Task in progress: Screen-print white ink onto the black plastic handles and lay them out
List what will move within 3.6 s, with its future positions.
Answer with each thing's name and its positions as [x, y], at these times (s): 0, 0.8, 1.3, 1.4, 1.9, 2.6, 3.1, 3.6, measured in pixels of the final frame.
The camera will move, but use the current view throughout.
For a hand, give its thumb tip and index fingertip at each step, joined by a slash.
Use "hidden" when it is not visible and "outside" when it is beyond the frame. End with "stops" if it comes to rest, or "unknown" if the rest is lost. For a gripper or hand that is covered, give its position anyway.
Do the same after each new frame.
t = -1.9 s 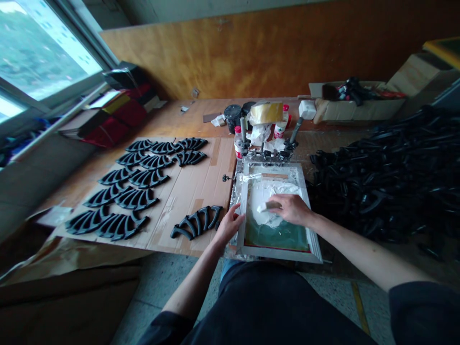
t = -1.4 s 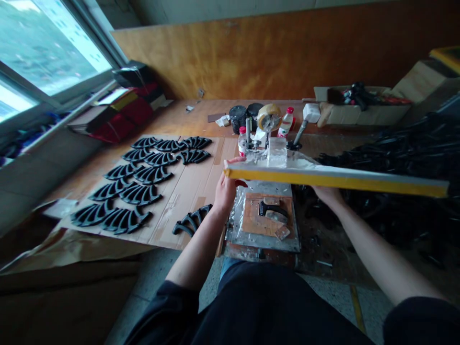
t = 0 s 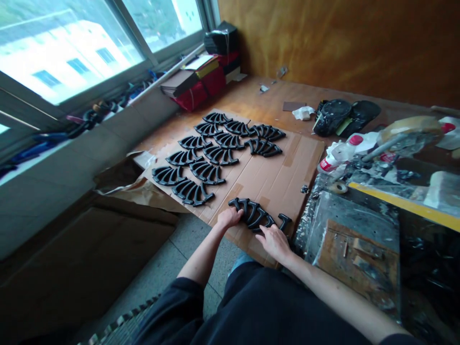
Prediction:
aluminium screen-printing frame: [413, 187] [413, 187] [413, 187] [413, 187] [413, 187] [413, 187] [413, 187] [410, 282]
fan-shaped bunch of black handles: [253, 214] [252, 204] [255, 164] [252, 161] [256, 163] stops
black plastic handle: hidden hidden hidden hidden hidden [440, 293] [366, 262] hidden
left hand: [243, 210]/[237, 216] [257, 224]/[257, 212] [256, 179]/[257, 170] [256, 172]/[253, 163] [262, 201]/[254, 190] [291, 233]/[282, 221] [395, 224]/[375, 209] [388, 262]/[372, 251]
right hand: [258, 235]/[260, 228] [261, 231]/[260, 219] [259, 239]/[258, 226] [259, 238]/[258, 227] [345, 249]/[336, 243] [439, 301]/[437, 291] [372, 264]/[376, 263] outside

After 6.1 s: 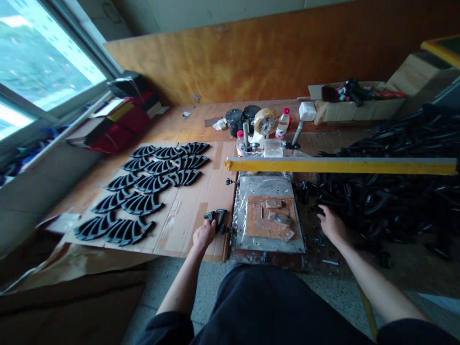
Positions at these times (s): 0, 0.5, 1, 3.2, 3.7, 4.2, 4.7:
aluminium screen-printing frame: [302, 163] [303, 159] [281, 211] [301, 165] [301, 165] [285, 213] [280, 212]
ink-covered squeegee: [273, 149] [273, 149] [273, 149] [273, 149] [273, 149] [273, 149] [269, 215]
black plastic handle: [318, 206] [270, 212] hidden hidden hidden [203, 226] [203, 226]
black plastic handle: hidden hidden hidden [329, 198] [272, 213] hidden hidden
right hand: [320, 214]/[318, 205] [273, 214]/[266, 213] [289, 183]/[290, 169] [333, 208]/[329, 209] [277, 212]/[269, 211] [316, 186]/[310, 181] [278, 216]/[273, 218]

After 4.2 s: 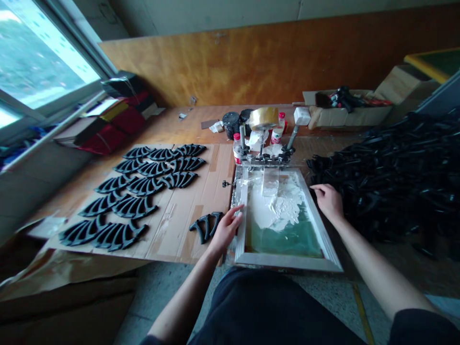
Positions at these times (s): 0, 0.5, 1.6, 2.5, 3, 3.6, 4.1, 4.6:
aluminium screen-printing frame: [280, 216] [276, 214] [298, 184] [298, 167] [298, 167] [277, 215] stops
ink-covered squeegee: [270, 184] [265, 217] [269, 157] [269, 157] [269, 157] [269, 157] [266, 225] [269, 223]
black plastic handle: hidden hidden [270, 214] [217, 228] [192, 234] stops
black plastic handle: hidden hidden hidden [307, 197] [267, 214] hidden hidden hidden
left hand: [242, 214]/[244, 207] [244, 220]/[241, 209] [230, 177]/[240, 175] unknown
right hand: [311, 188]/[305, 184] [274, 218]/[268, 220] [307, 180]/[304, 184] [303, 196]/[309, 199] [276, 215]/[266, 212] [295, 184]/[297, 173] [276, 224]/[268, 226] [276, 222]/[264, 220]

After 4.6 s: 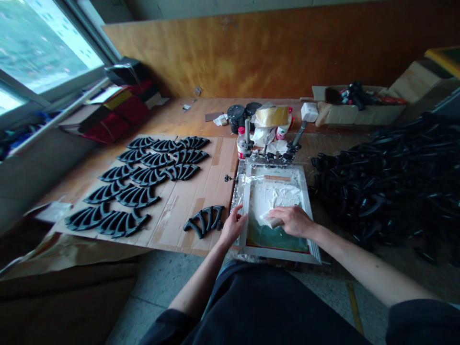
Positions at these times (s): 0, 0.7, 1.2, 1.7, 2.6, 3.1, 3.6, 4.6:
aluminium screen-printing frame: [278, 211] [301, 157] [303, 163] [303, 163] [278, 211] [301, 186] [290, 205] [276, 211]
ink-covered squeegee: [272, 219] [273, 145] [273, 145] [273, 145] [273, 145] [273, 145] [273, 145] [266, 216]
black plastic handle: hidden [272, 209] [232, 224] [184, 233] stops
black plastic handle: hidden hidden hidden [295, 203] [276, 209] [265, 212] hidden hidden
left hand: [246, 214]/[243, 206] [233, 165]/[244, 162] [232, 219]/[237, 224] [196, 228]/[196, 239] [246, 216]/[243, 205] [234, 176]/[246, 175] [238, 198]/[246, 198] [246, 215]/[243, 207]
right hand: [277, 219]/[266, 216] [287, 199]/[290, 201] [284, 207]/[277, 209] [299, 208]/[292, 198] [290, 177]/[290, 164] [261, 221]/[258, 205] [321, 186]/[317, 182] [277, 217]/[265, 215]

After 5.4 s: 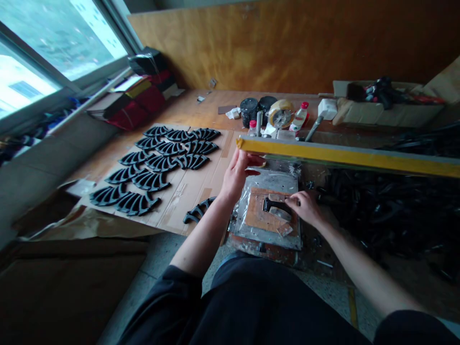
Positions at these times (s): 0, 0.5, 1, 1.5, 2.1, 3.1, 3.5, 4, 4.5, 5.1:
aluminium screen-printing frame: [316, 153] [306, 152] stops
black plastic handle: [215, 205] [215, 205] [209, 202] [206, 196] [208, 196] [190, 176] hidden hidden hidden hidden
black plastic handle: [206, 206] [206, 206] [206, 206] [202, 199] [204, 198] [183, 175] hidden hidden hidden hidden
black plastic handle: [199, 211] [199, 211] [199, 211] [195, 199] [196, 198] [177, 174] hidden hidden hidden hidden
black plastic handle: [191, 218] [191, 218] [191, 218] [187, 200] [187, 198] [169, 175] hidden hidden hidden hidden
black plastic handle: [277, 205] [216, 218] [170, 224] [167, 195] [160, 190] [158, 170] hidden hidden hidden hidden
black plastic handle: hidden hidden hidden hidden hidden hidden hidden [358, 243] [342, 204] [322, 197]
left hand: [242, 152]/[254, 151] [235, 214]/[243, 222] [192, 224]/[196, 233] [186, 202]/[185, 212] [205, 212]/[201, 202] [189, 185]/[184, 176] [215, 192]/[209, 184] [227, 201]/[219, 193] [237, 206]/[231, 199] [229, 206]/[227, 202]
right hand: [291, 198]/[295, 199] [241, 219]/[241, 221] [207, 215]/[212, 210] [204, 214]/[208, 205] [207, 214]/[209, 206] [220, 204]/[219, 198] [340, 241]/[359, 232] [356, 242]/[386, 235] [338, 212]/[346, 200] [330, 208]/[323, 197]

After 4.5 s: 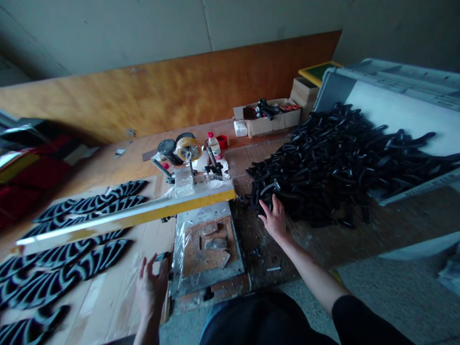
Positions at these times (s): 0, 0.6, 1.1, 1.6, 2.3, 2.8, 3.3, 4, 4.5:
aluminium screen-printing frame: [162, 206] [162, 206] [162, 206] [175, 254] [204, 242] [204, 243] [185, 204] [197, 191] [197, 191]
ink-covered squeegee: [184, 181] [184, 181] [184, 181] [184, 181] [192, 260] [182, 241] [168, 185] stops
black plastic handle: [264, 206] [243, 209] [203, 240] hidden hidden hidden [207, 239] [163, 264] [118, 290]
black plastic handle: hidden hidden hidden hidden hidden hidden hidden [262, 193] [202, 241]
left hand: [164, 262]/[158, 256] [155, 267]/[155, 262] [128, 231]/[137, 224] [142, 250]/[161, 242] [179, 256]/[178, 243] [175, 256]/[175, 243] [106, 225]/[133, 213] unknown
right hand: [264, 215]/[264, 202] [249, 218]/[242, 210] [201, 248]/[195, 238] unknown

